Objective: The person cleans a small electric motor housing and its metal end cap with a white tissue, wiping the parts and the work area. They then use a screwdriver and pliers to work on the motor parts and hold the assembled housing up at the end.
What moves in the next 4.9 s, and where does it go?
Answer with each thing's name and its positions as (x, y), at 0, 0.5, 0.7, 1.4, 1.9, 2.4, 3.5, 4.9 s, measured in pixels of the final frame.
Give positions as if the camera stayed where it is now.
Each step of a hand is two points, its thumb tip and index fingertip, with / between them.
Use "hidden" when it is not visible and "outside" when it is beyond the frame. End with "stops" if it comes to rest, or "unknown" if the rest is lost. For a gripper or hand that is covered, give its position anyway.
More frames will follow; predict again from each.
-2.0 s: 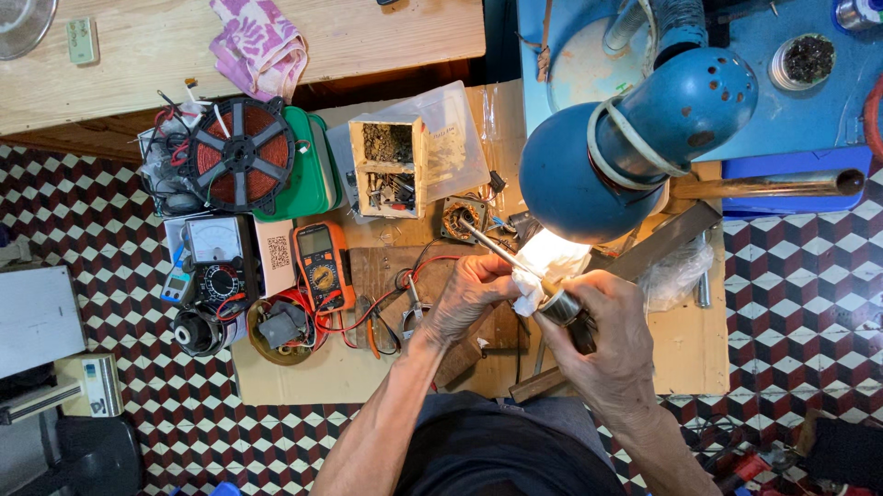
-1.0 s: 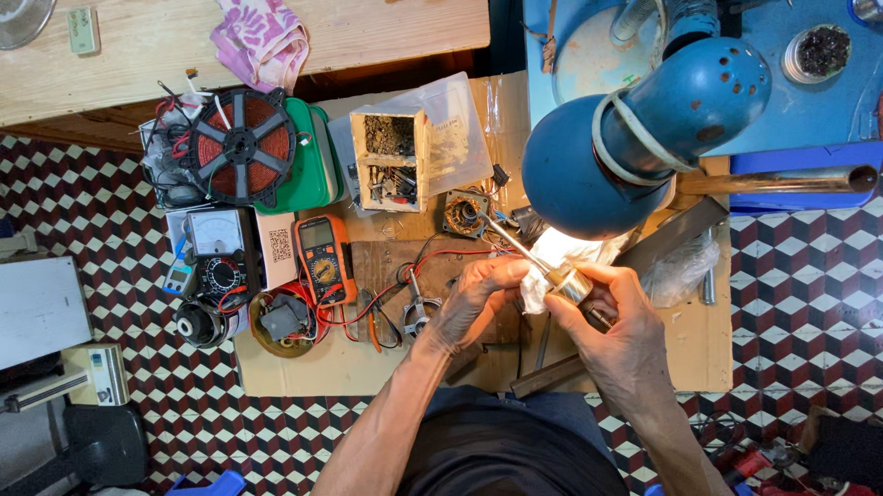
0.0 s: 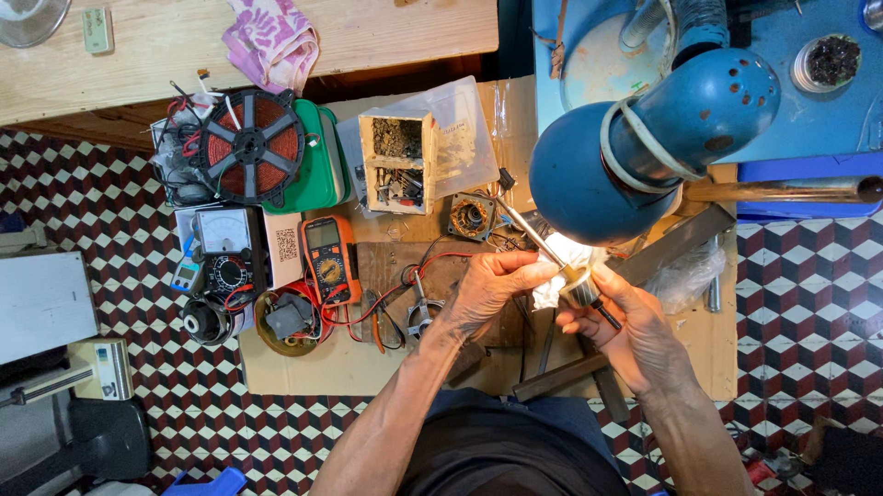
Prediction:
metal rotor with long shaft: (578, 288) (573, 287) (572, 286) (576, 289) (577, 287) (574, 287) (592, 286) (554, 302)
white tissue: (563, 265) (562, 265) (560, 265) (556, 262) (553, 260) (553, 262) (559, 269) (543, 258)
left hand: (543, 272)/(556, 262) (541, 270)/(553, 263) (539, 271)/(552, 264) (541, 273)/(551, 270) (527, 262)/(546, 263) (530, 255)/(545, 268) (544, 259)/(563, 265) (517, 279)/(529, 269)
right hand: (609, 274)/(578, 279) (593, 277)/(572, 280) (580, 282)/(570, 274) (553, 309)/(585, 272) (555, 306)/(586, 267) (554, 309)/(582, 268) (617, 260)/(586, 266) (536, 319)/(572, 278)

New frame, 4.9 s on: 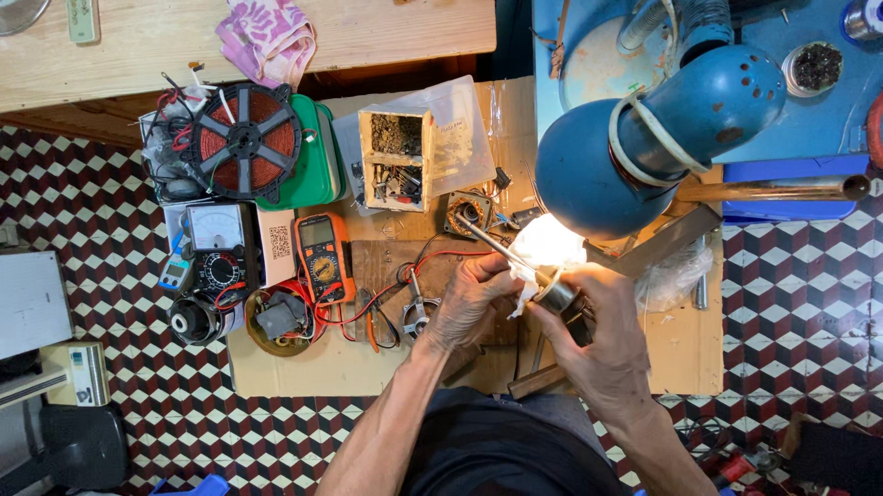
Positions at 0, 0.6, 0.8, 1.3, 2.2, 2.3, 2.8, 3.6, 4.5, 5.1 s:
metal rotor with long shaft: (556, 296) (556, 291) (568, 277) (557, 263) (561, 259) (563, 258) (583, 256) (536, 331) (548, 336) (534, 295)
white tissue: (542, 254) (545, 253) (548, 249) (532, 241) (524, 231) (525, 228) (494, 252) (513, 314) (495, 306) (495, 306)
left hand: (517, 274)/(528, 265) (521, 270)/(533, 265) (529, 266)/(538, 263) (514, 261)/(524, 256) (527, 274)/(525, 263) (526, 278)/(525, 265) (480, 294)/(485, 282) (497, 327)/(495, 311) (483, 230)/(433, 194) (470, 213)/(445, 198)
right hand: (538, 313)/(574, 272) (578, 277)/(556, 279) (551, 298)/(577, 263) (555, 285)/(568, 242) (576, 258)/(558, 250) (581, 257)/(560, 250) (607, 250)/(586, 246) (551, 321)/(539, 317) (569, 334)/(545, 328) (557, 288)/(532, 295)

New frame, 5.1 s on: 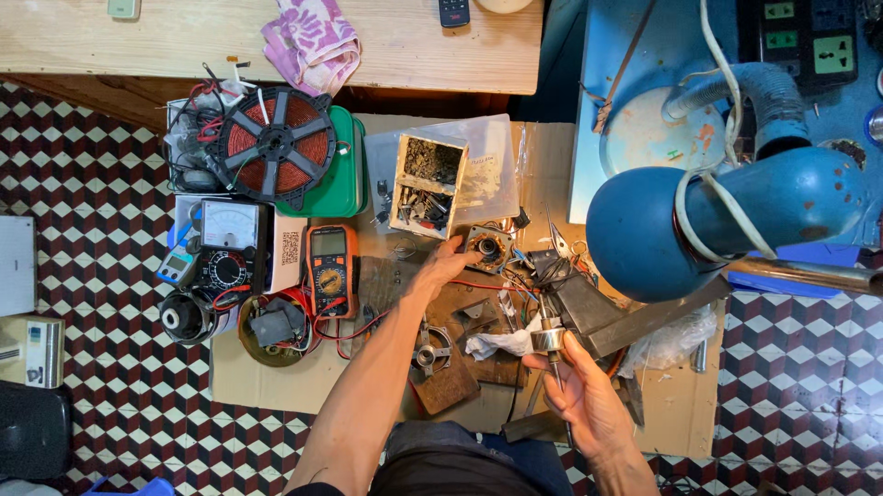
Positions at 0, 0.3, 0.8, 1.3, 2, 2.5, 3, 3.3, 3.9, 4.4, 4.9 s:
metal rotor with long shaft: (549, 340) (545, 325) (542, 327) (540, 323) (509, 301) (509, 303) (512, 307) (511, 308) stops
motor housing with copper windings: (487, 249) (487, 250) (487, 261) (495, 282) (491, 288) (491, 287) (494, 295) (495, 296) (495, 296) (498, 298) (500, 303)
left hand: (492, 248)/(464, 228) (490, 248)/(465, 230) (485, 260)/(466, 241) (495, 288)/(471, 264) (493, 306)/(471, 282) (492, 299)/(482, 276) (487, 308)/(489, 278) (488, 310)/(486, 275) (488, 312)/(480, 274) (491, 312)/(481, 274) (477, 288)/(481, 270)
right hand: (575, 337)/(546, 340) (562, 325)/(548, 339) (550, 353)/(540, 331) (552, 342)/(557, 311) (522, 308)/(527, 300) (527, 305)/(527, 302) (528, 307)/(531, 305) (529, 307)/(531, 306) (523, 309)/(527, 307) (522, 309)/(529, 304) (528, 329)/(538, 329)

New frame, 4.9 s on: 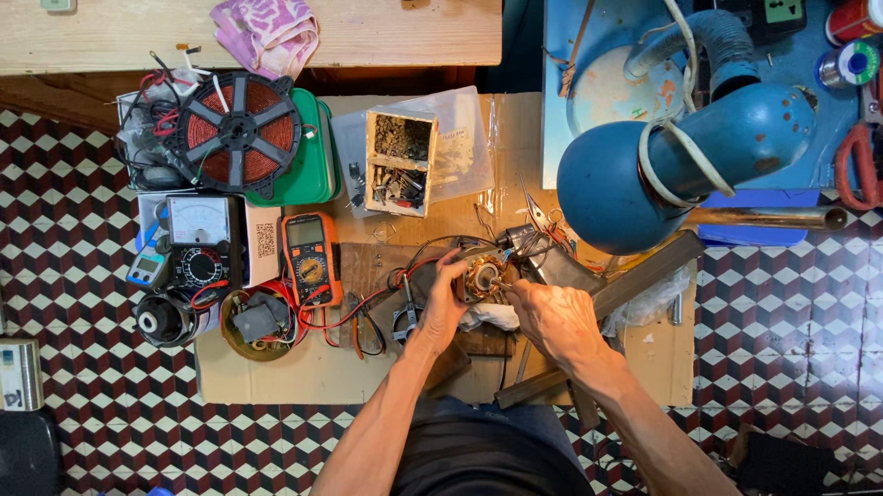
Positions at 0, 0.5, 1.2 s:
motor housing with copper windings: (483, 276) (488, 275) (507, 279)
left hand: (458, 261)/(462, 244) (462, 248)/(456, 243) (535, 293)/(484, 239)
right hand: (511, 296)/(521, 296) (514, 300)/(517, 312) (510, 325)/(518, 334)

